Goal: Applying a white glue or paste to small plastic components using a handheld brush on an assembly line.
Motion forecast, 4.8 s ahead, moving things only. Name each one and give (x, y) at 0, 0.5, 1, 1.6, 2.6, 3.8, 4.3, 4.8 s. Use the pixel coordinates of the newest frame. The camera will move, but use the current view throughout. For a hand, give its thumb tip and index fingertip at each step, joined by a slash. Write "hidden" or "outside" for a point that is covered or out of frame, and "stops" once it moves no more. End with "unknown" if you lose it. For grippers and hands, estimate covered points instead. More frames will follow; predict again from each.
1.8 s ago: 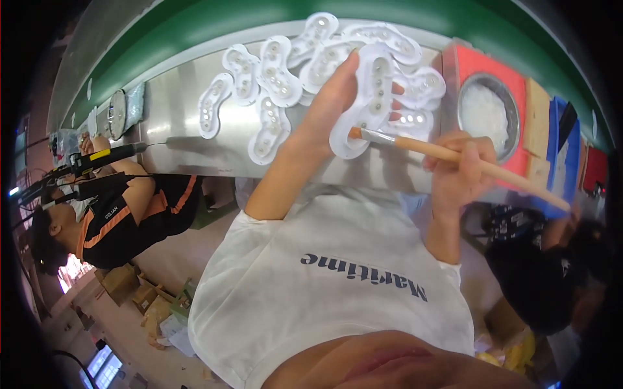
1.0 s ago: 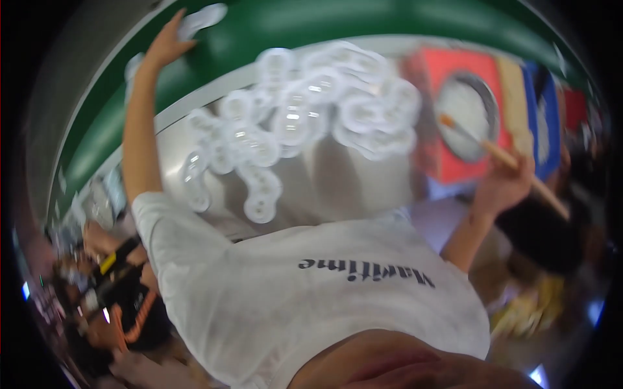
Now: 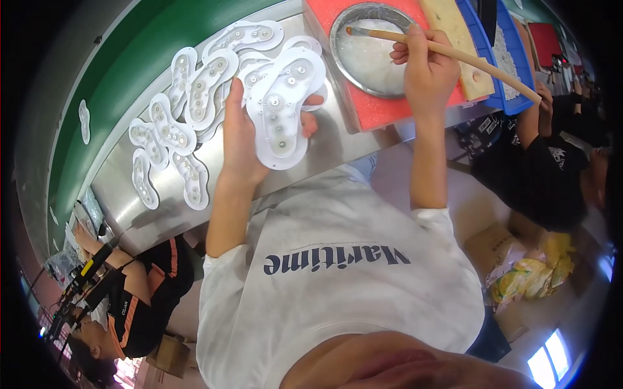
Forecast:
wooden-handled glue brush: (446, 51) (481, 66) (412, 109) (399, 169) (391, 142) (387, 148) (390, 157) (384, 177)
white curved plastic shell: (283, 105) (307, 87) (303, 95) (287, 96) (285, 104) (283, 104) (290, 108) (290, 114)
left hand: (242, 80)/(304, 72) (271, 68)/(323, 56) (257, 77)/(299, 55) (245, 71)/(295, 48) (244, 84)/(296, 60) (249, 73)/(294, 55) (264, 76)/(312, 67) (270, 80)/(315, 73)
right hand: (415, 30)/(409, 39) (509, 79)/(483, 69) (442, 103)/(418, 100) (398, 168)/(385, 154) (398, 139)/(388, 123) (388, 136)/(380, 134) (401, 150)/(386, 129) (367, 173)/(369, 151)

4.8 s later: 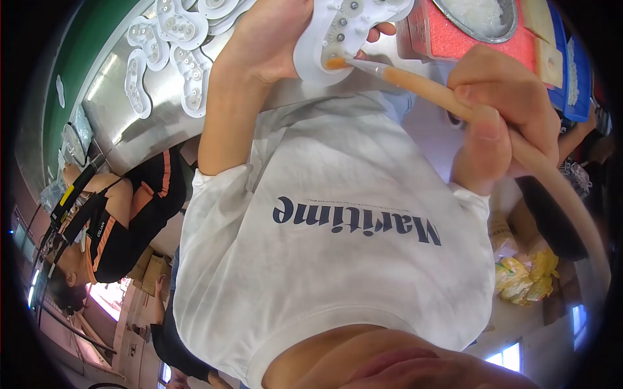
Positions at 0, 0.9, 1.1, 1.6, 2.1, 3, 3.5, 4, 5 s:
wooden-handled glue brush: (496, 131) (478, 63) (476, 60) (484, 88) (512, 80) (494, 77) (489, 79) (490, 64) (497, 65)
white curved plastic shell: (343, 18) (351, 17) (350, 19) (361, 27) (356, 22) (328, 7) (325, 5) (310, 2) outside
right hand: (487, 115)/(475, 86) (511, 60)/(483, 50) (525, 66)/(492, 39) (527, 89)/(501, 59) (531, 80)/(513, 56) (514, 72)/(495, 61) (501, 64)/(480, 62) (506, 47)/(479, 52) (525, 57)/(504, 62)

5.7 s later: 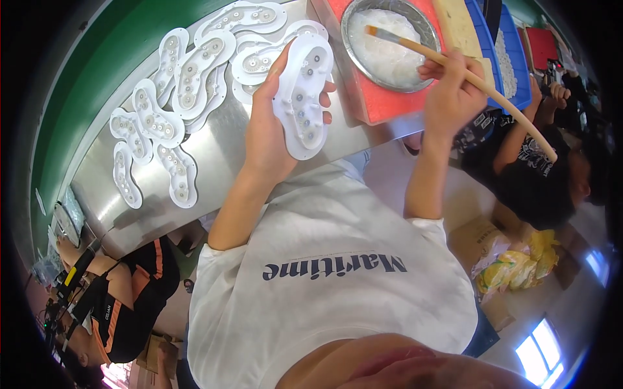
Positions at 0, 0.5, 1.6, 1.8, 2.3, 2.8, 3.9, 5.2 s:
wooden-handled glue brush: (472, 79) (485, 114) (423, 167) (423, 168) (407, 183) (412, 174) (401, 180) (378, 183)
white curved plastic shell: (303, 94) (321, 84) (307, 102) (311, 104) (298, 109) (295, 108) (282, 105) (267, 103)
left hand: (275, 73)/(303, 45) (292, 60)/(317, 34) (274, 92)/(298, 49) (277, 98)/(300, 51) (271, 81)/(291, 50) (252, 87)/(291, 53) (243, 98)/(263, 51) (224, 85)/(254, 47)
right hand: (458, 54)/(445, 56) (510, 117)/(486, 108) (427, 171)/(428, 141) (422, 172)/(423, 140) (403, 197)/(402, 160) (424, 193)/(422, 158) (386, 169)/(395, 155) (379, 180)/(380, 157)

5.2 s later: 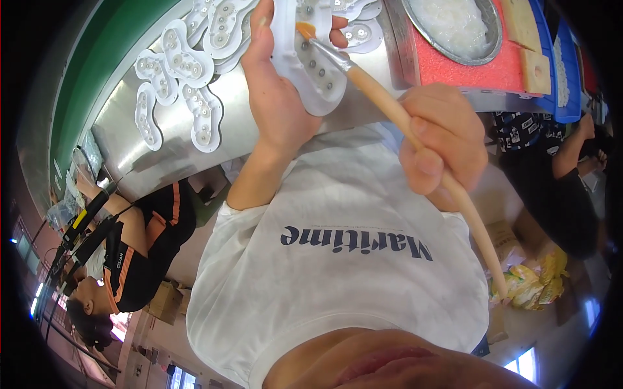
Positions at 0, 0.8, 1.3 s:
wooden-handled glue brush: (423, 146) (444, 104) (472, 15)
white curved plastic shell: (305, 44) (253, 36) outside
left hand: (256, 19)/outside (202, 15)/outside outside
right hand: (425, 143)/(429, 116) (423, 80)/(410, 79) (506, 18)/(477, 14)

